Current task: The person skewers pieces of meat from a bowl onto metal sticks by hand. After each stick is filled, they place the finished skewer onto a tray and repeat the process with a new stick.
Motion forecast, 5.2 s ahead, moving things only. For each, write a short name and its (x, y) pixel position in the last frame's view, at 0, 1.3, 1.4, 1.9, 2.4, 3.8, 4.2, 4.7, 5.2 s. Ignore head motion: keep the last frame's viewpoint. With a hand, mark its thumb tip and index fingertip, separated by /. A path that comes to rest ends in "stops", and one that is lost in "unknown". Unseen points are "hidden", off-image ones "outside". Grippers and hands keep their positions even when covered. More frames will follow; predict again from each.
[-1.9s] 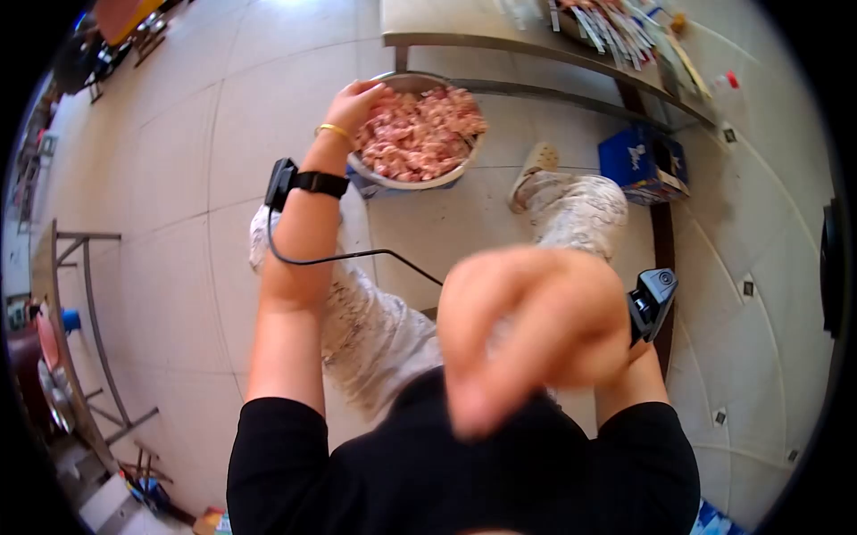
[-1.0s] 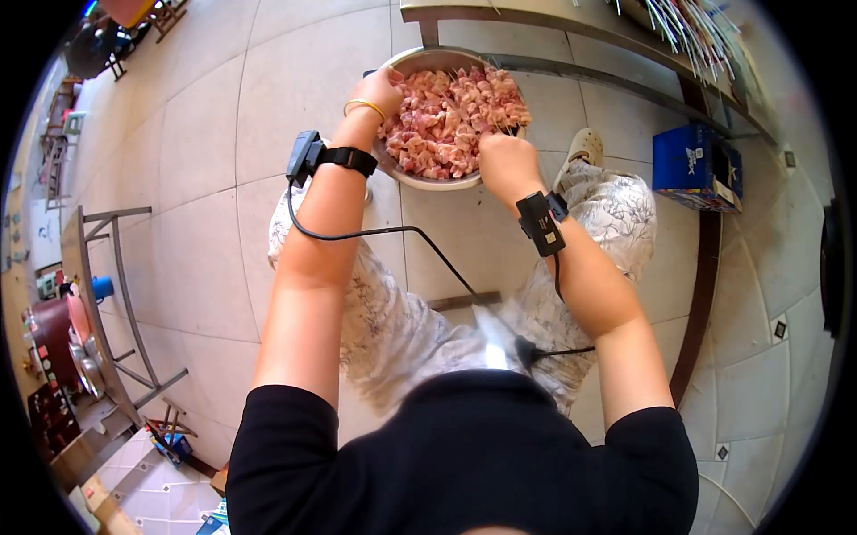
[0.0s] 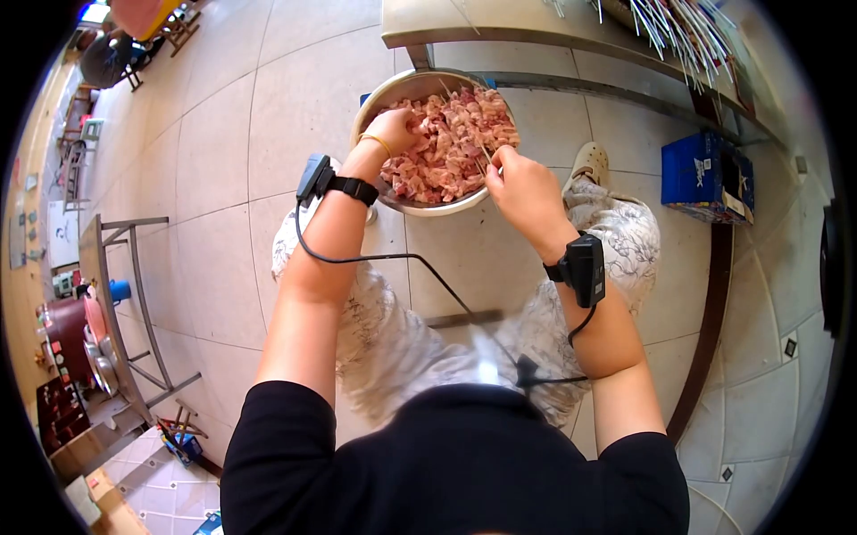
thin metal skewer: (474, 136) (410, 140) (410, 140) (416, 132) (417, 132) (429, 138) (459, 161) (464, 125) (518, 131)
pale fatty meat chunk: (418, 127) (344, 81) (346, 82) (345, 80) (349, 77) (359, 79) (387, 95) (364, 96) (376, 98)
left hand: (421, 135)/(413, 131) (344, 76)/(351, 75) (349, 78)/(353, 73) (359, 80)/(355, 69) (355, 76)/(362, 66) (367, 76)/(373, 65) (399, 93)/(405, 85) (374, 93)/(369, 93) (385, 93)/(386, 88)
right hand: (492, 169)/(501, 171) (459, 191)/(462, 192) (460, 188)/(463, 189) (463, 185)/(467, 184) (466, 187)/(466, 188) (462, 179)/(458, 173) (460, 174)/(453, 145) (498, 145)/(495, 131) (536, 135)/(534, 117)

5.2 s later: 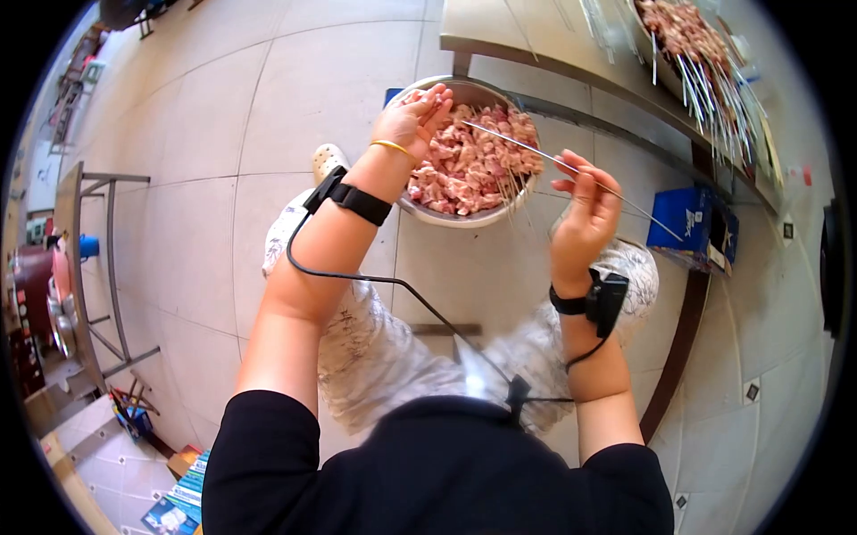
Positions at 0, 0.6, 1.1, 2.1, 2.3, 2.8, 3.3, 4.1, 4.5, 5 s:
thin metal skewer: (569, 169) (490, 167) (490, 165) (491, 162) (490, 162) (491, 163) (487, 166) (491, 162) (491, 161) (471, 158)
pale fatty meat chunk: (418, 96) (438, 90) (441, 92) (474, 118) (473, 121) (472, 124) (467, 124) (468, 114) (474, 118) (435, 91)
left hand: (431, 94)/(429, 88) (449, 88)/(451, 84) (453, 91)/(452, 82) (459, 96)/(465, 92) (452, 93)/(464, 91) (460, 100)/(468, 100) (464, 107)/(471, 109) (459, 95)/(471, 106) (464, 101)/(479, 110) (419, 69)/(431, 80)
right hand: (585, 176)/(586, 159) (501, 197)/(499, 181) (503, 196)/(499, 182) (506, 189)/(504, 177) (503, 192)/(501, 180) (504, 194)/(500, 183) (501, 198)/(498, 184) (504, 191)/(503, 177) (504, 189)/(503, 175) (495, 197)/(487, 194)

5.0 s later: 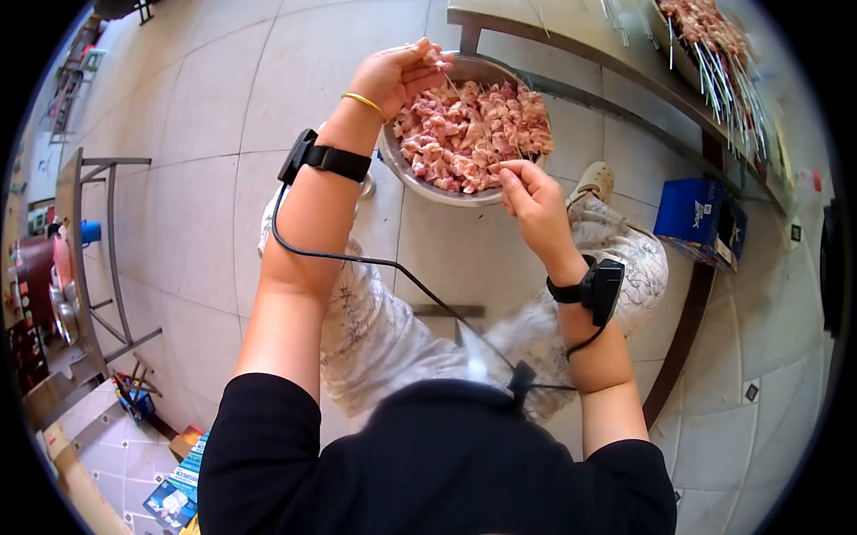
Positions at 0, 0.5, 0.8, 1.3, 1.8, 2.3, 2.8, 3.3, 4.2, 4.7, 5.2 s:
thin metal skewer: (478, 134) (497, 120) (501, 119) (501, 127) (495, 124) (468, 125) stops
pale fatty meat chunk: (441, 64) (500, 127) (508, 141) hidden hidden hidden hidden hidden hidden hidden hidden
pink raw meat chunk: hidden hidden hidden (439, 108) (433, 68) (405, 51) (414, 46) (424, 53) stops
left hand: (424, 42)/(436, 54) (493, 109)/(501, 119) (436, 105)/(439, 96) (443, 115)/(442, 114) (434, 65)/(452, 66) (411, 46)/(421, 47) (409, 43)/(418, 43) (421, 48)/(428, 45) (414, 51)/(425, 53) stops
right hand: (502, 175)/(494, 172) (516, 168)/(511, 167) (523, 170)/(521, 166) (521, 173)/(518, 169) (517, 175)/(516, 169) (507, 184)/(504, 179) stops

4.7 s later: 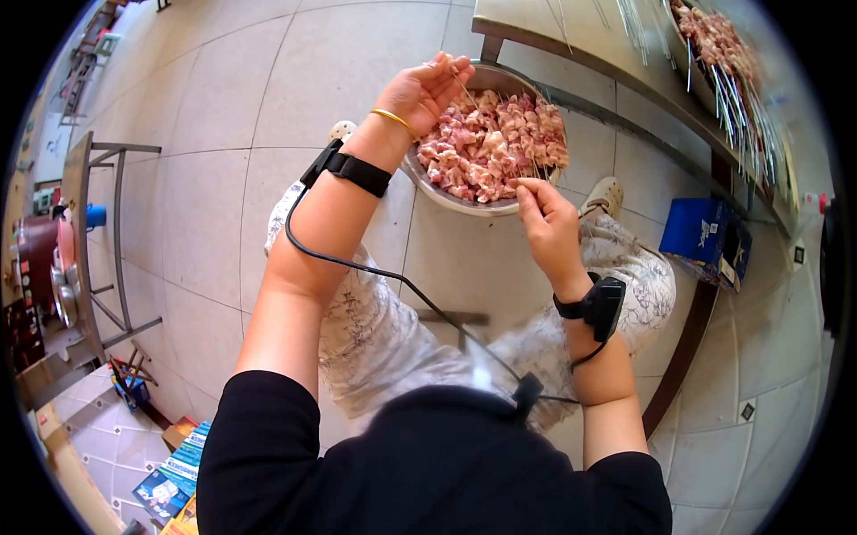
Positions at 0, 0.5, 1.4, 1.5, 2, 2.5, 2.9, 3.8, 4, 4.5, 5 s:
thin metal skewer: (491, 138) (494, 135) (493, 140) (495, 132) (514, 128) (519, 134) (518, 135) (487, 135) (488, 133) (488, 132) (500, 131)
pink raw meat chunk: (446, 63) (447, 62) (455, 72) (476, 94) (510, 112) (515, 121) (513, 124) hidden hidden hidden hidden
red and white meat chunk: hidden hidden hidden hidden hidden hidden (455, 79) (435, 60) (439, 61) (442, 61) (483, 96)
left hand: (440, 60)/(447, 61) (442, 61)/(448, 61) (448, 68)/(454, 70) (471, 83)/(477, 84) (474, 105)/(467, 102) (459, 137)/(459, 129) (458, 76)/(463, 88) (432, 53)/(440, 56) (439, 56)/(448, 59) (433, 45)/(447, 57) (481, 78)/(490, 93)
right hand: (520, 193)/(518, 187) (522, 192)/(517, 186) (516, 186)/(510, 181) (512, 177)/(502, 176) (532, 169)/(525, 169) (537, 182)/(531, 183) (537, 189)/(535, 185) (518, 192)/(514, 187) (517, 190)/(513, 185) (519, 189)/(515, 183) (524, 182)/(522, 176)

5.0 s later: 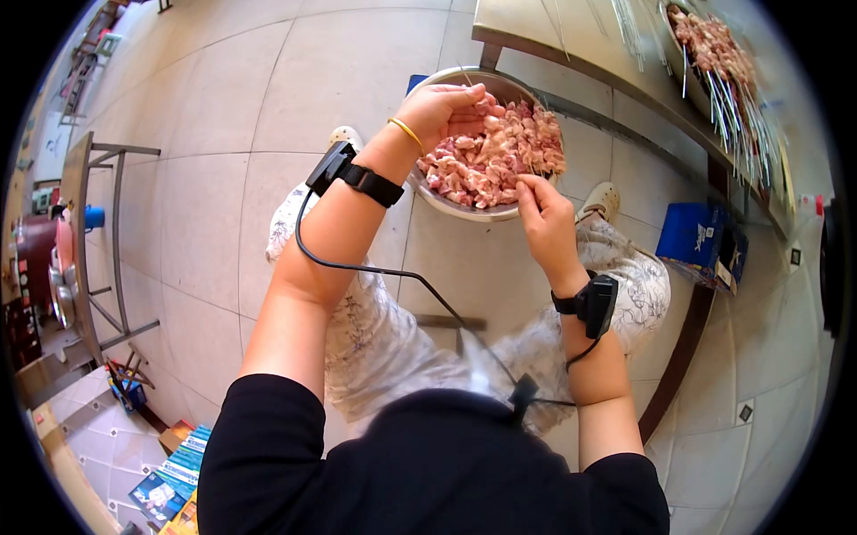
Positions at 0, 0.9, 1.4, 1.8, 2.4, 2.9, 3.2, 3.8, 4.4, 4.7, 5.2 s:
thin metal skewer: (498, 138) (519, 138) (515, 135) (517, 135) (518, 132) (524, 131) (528, 130) (527, 130) (485, 138) (489, 136) (495, 136)
red and white meat chunk: (482, 103) (507, 99) (503, 100) (504, 97) (507, 97) (515, 96) (519, 92) (518, 91) (469, 110) (473, 110) (481, 107)
pink raw meat chunk: hidden hidden hidden hidden hidden hidden hidden (452, 103) (438, 57) (443, 60) (460, 66)
left hand: (481, 86)/(489, 100) (458, 138)/(456, 133) (462, 138)/(462, 135) (459, 72)/(468, 90) (461, 67)/(469, 86) (464, 125)/(462, 118) (471, 127)/(464, 121) (457, 98)/(465, 107) (429, 48)/(442, 54) (437, 52)/(448, 58) (456, 62)/(465, 64)
right hand: (522, 188)/(520, 182) (539, 184)/(535, 183) (536, 183)/(533, 182) (537, 187)/(536, 183) (536, 184)/(531, 182) (541, 185)/(537, 182) (544, 187)/(544, 182) (544, 183)/(540, 178) (516, 194)/(513, 189) (517, 195)/(515, 189) (514, 190)/(507, 188)

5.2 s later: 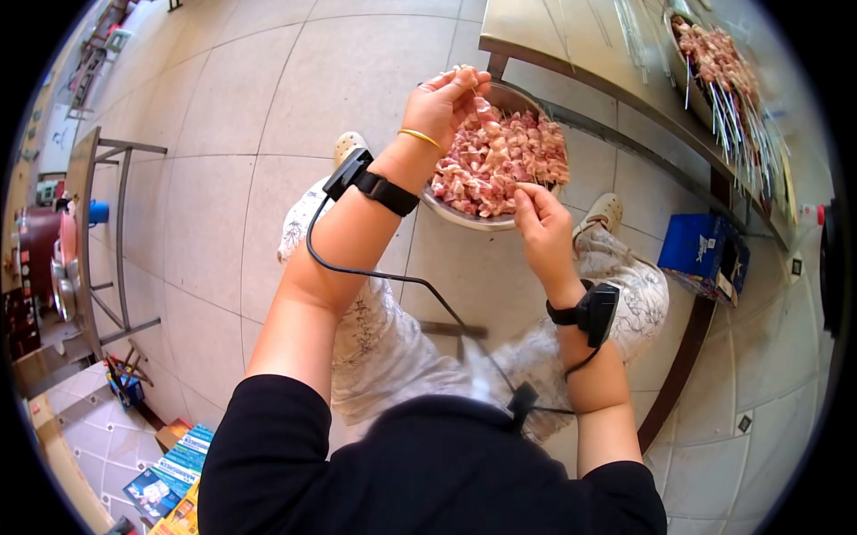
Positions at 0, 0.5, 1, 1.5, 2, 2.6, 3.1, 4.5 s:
thin metal skewer: (501, 146) (483, 144) (492, 143) (496, 142) (498, 140) (508, 140) (519, 146) (527, 168)
pink raw meat chunk: (467, 76) (449, 82) (459, 83) (465, 82) (469, 81) (493, 101) (506, 109) hidden
left hand: (464, 72)/(473, 75) (422, 49)/(441, 53) (442, 56)/(456, 61) (452, 62)/(464, 66) (454, 60)/(468, 63) (483, 78)/(494, 89) (494, 88)/(503, 93) (476, 131)/(483, 127)
right hand: (518, 200)/(511, 197) (516, 202)/(515, 196) (521, 203)/(517, 198) (520, 202)/(520, 195) (521, 200)/(519, 193) (524, 197)/(521, 191) (528, 197)/(524, 192) (547, 208)/(543, 206)

